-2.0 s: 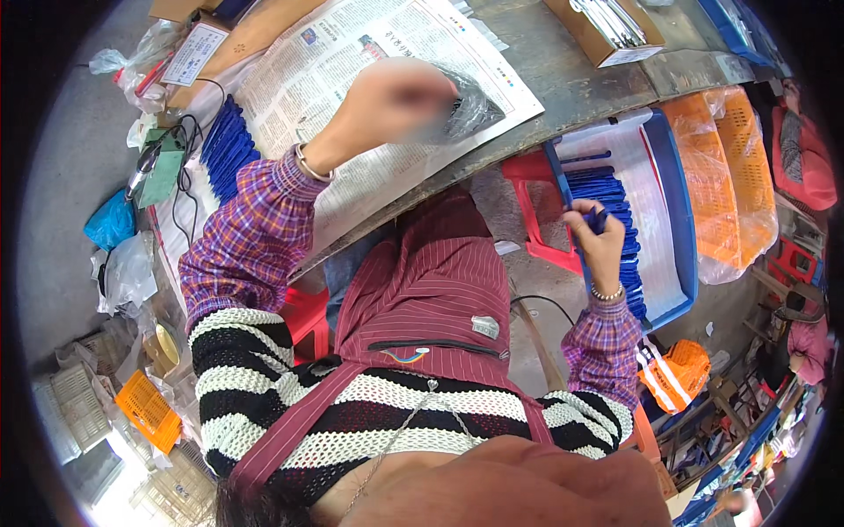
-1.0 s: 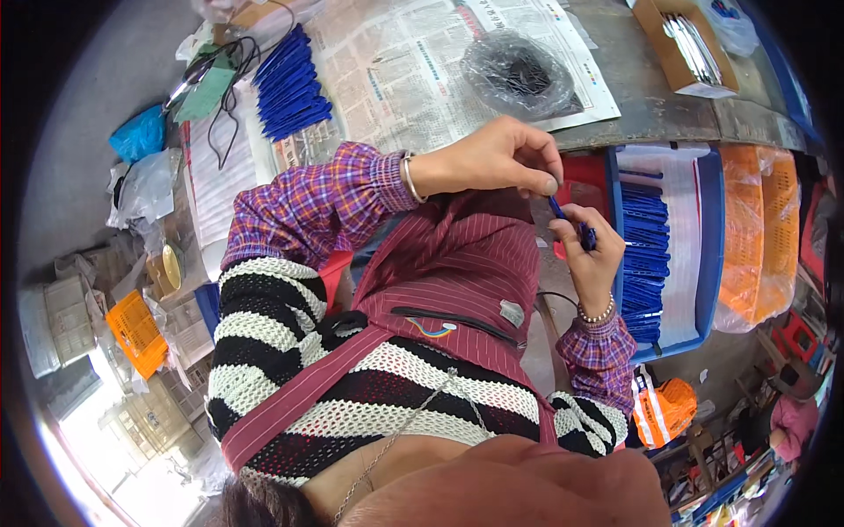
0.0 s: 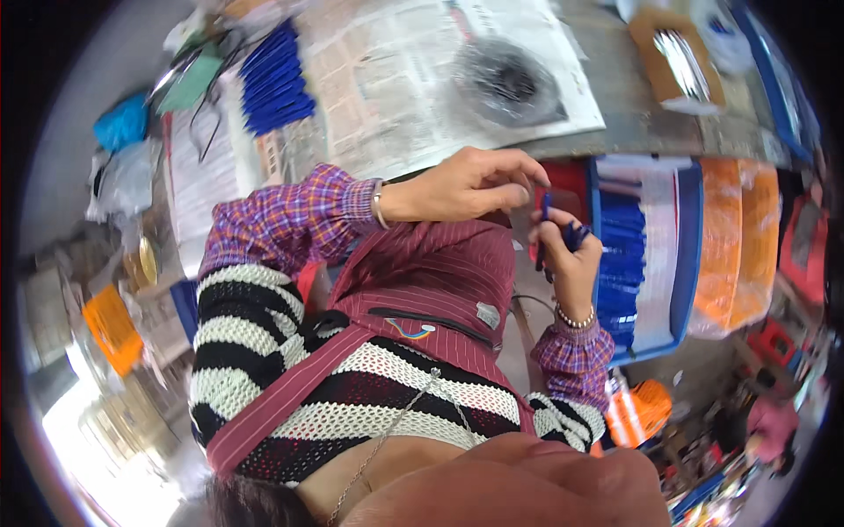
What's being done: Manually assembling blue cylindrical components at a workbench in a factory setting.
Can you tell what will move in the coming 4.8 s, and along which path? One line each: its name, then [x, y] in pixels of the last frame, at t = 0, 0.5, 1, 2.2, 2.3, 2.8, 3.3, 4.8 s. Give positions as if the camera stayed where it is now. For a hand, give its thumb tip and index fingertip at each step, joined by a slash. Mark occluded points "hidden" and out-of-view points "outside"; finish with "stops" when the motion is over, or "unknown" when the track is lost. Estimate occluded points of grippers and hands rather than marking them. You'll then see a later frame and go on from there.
small bunch of blue pen barrels: [562, 236] [502, 234] [347, 145] [347, 145] [352, 143] [340, 143] [334, 147] [329, 154]
left hand: [523, 198]/[543, 183] [423, 197]/[440, 181] [275, 166]/[282, 152] [299, 145]/[297, 139] [301, 143]/[298, 138] [292, 147]/[287, 143] [290, 150]/[294, 144] [298, 163]/[301, 152]
right hand: [541, 224]/[534, 218] [492, 205]/[481, 224] [346, 158]/[349, 142] [371, 152]/[345, 130] [389, 150]/[361, 124] [387, 144]/[348, 116] [371, 149]/[346, 121] [363, 148]/[335, 127]

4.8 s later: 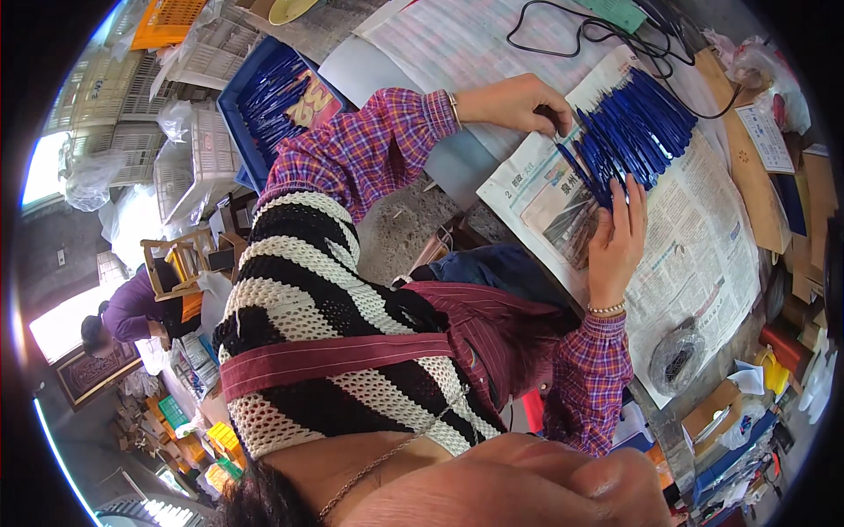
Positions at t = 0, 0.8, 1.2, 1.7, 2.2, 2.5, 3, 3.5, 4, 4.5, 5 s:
left hand: [551, 134]/[563, 132] [546, 143]/[560, 141] [549, 144]/[562, 146] [554, 150]/[565, 149] [565, 157]/[576, 148] [567, 108]/[578, 99] [579, 124]/[594, 119] [634, 165]/[645, 174] [691, 296]/[693, 304] [718, 286]/[720, 294] [704, 281]/[712, 295]
right hand: [609, 210]/[620, 177] [581, 194]/[585, 178] [590, 197]/[590, 180] [591, 197]/[592, 178] [593, 193]/[593, 176] [607, 214]/[635, 187] [610, 204]/[644, 170] [676, 248]/[690, 226] [631, 427]/[643, 418] [621, 410]/[646, 422] [616, 413]/[627, 411]

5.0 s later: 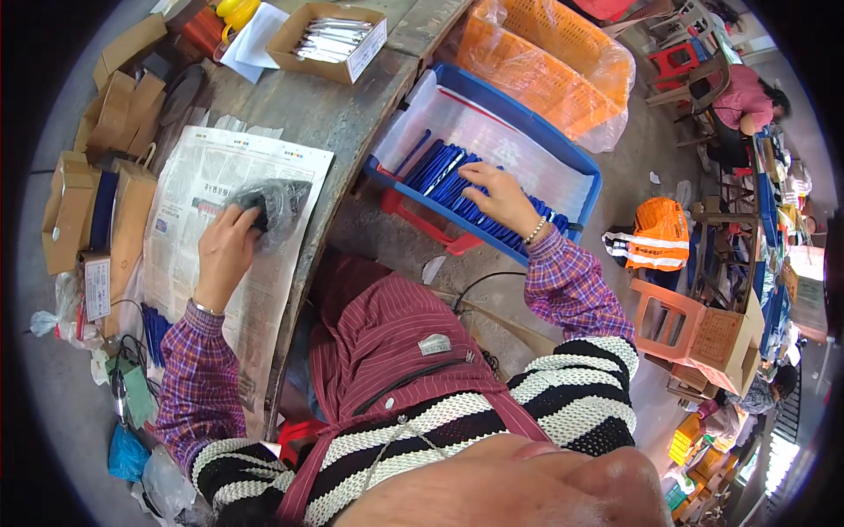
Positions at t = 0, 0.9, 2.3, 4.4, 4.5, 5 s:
left hand: [250, 231]/[255, 209] [260, 221]/[255, 192] [267, 204]/[268, 185] [360, 271]/[368, 260] stops
right hand: [466, 194]/[461, 176] [483, 211]/[471, 202] [399, 167]/[387, 161] [409, 267]/[398, 252] [405, 270]/[394, 255] [406, 272]/[394, 260]

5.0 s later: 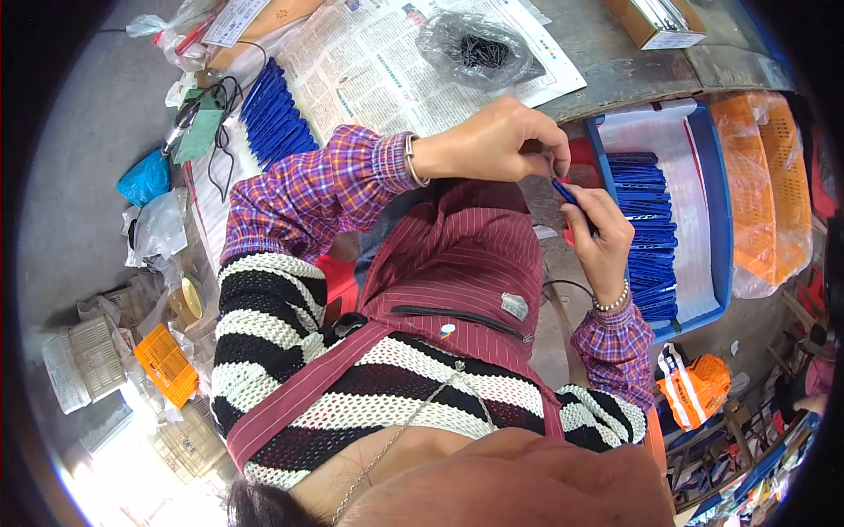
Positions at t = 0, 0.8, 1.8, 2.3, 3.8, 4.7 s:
small bunch of blue pen barrels: [572, 202] [582, 201] [634, 188] [635, 186] [570, 205] [564, 194]
left hand: [542, 171]/[556, 167] [550, 165]/[569, 153] [476, 54]/[481, 47] [470, 48]/[470, 45] [526, 180]/[543, 176] [528, 180]/[545, 168]
right hand: [568, 207]/[569, 189] [569, 206]/[571, 189] [631, 189]/[629, 174] [629, 197]/[630, 173] [550, 207]/[561, 192] [541, 201]/[547, 186]

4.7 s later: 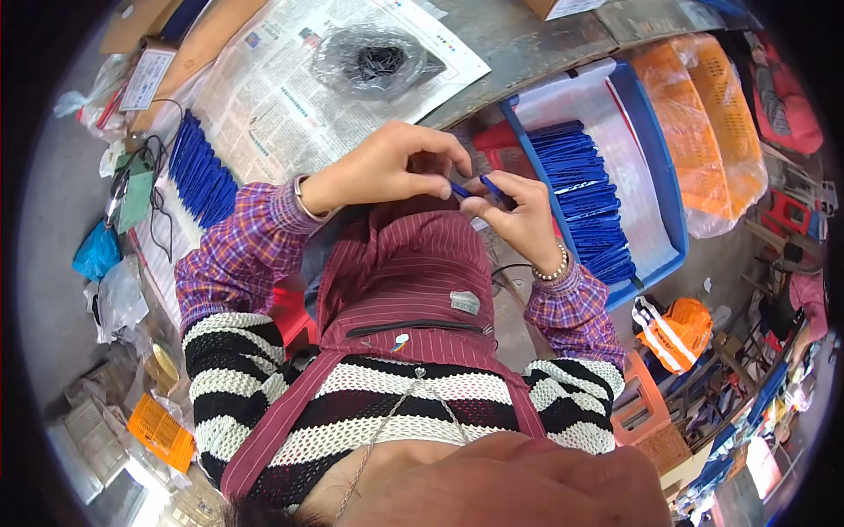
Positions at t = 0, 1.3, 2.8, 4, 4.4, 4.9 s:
small bunch of blue pen barrels: [488, 194] [555, 139] [493, 159] [494, 210] [493, 209] [485, 209]
left hand: [446, 189]/[463, 172] [370, 76]/[376, 67] [413, 125]/[432, 120] [438, 204]/[455, 194] [440, 199]/[453, 192] [447, 219]/[463, 195]
right hand: [466, 206]/[470, 189] [552, 143]/[552, 134] [475, 175]/[479, 160] [468, 220]/[471, 204] [469, 220]/[474, 207] [461, 225]/[462, 209]

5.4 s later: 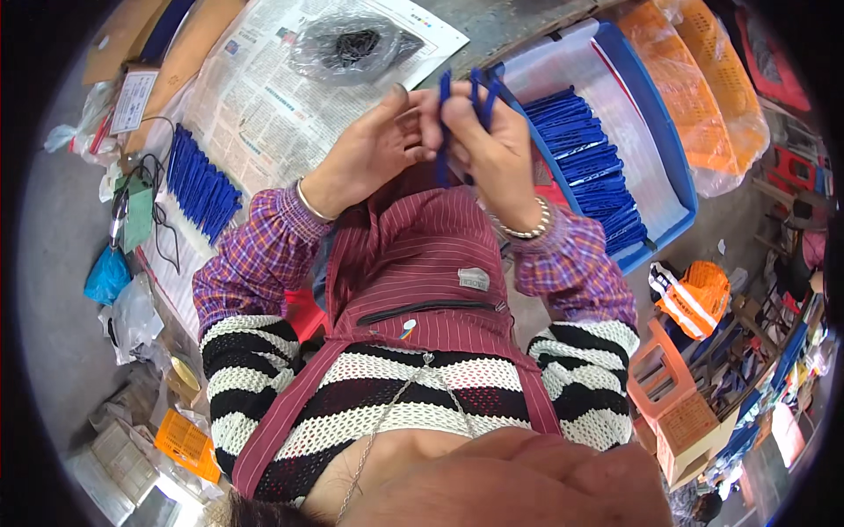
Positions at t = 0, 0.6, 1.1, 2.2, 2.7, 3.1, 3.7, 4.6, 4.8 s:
small bunch of blue pen barrels: [464, 112] [441, 123] [548, 112] [554, 112] [536, 145] [494, 177] [488, 181] [466, 177] [480, 188]
left hand: [396, 92]/[443, 107] [402, 109]/[429, 103] [349, 61]/[349, 56] [341, 63]/[341, 53] [368, 109]/[362, 104] [420, 170]/[428, 158] [429, 175]/[431, 164] [419, 189]/[433, 163] [400, 203]/[413, 170]
right hand: [450, 95]/[422, 103] [373, 130]/[372, 117] [539, 112]/[532, 103] [551, 114]/[542, 100] [501, 149]/[500, 142] [462, 185]/[466, 175] [455, 190]/[461, 179] [452, 181]/[451, 172] [459, 197]/[454, 194]

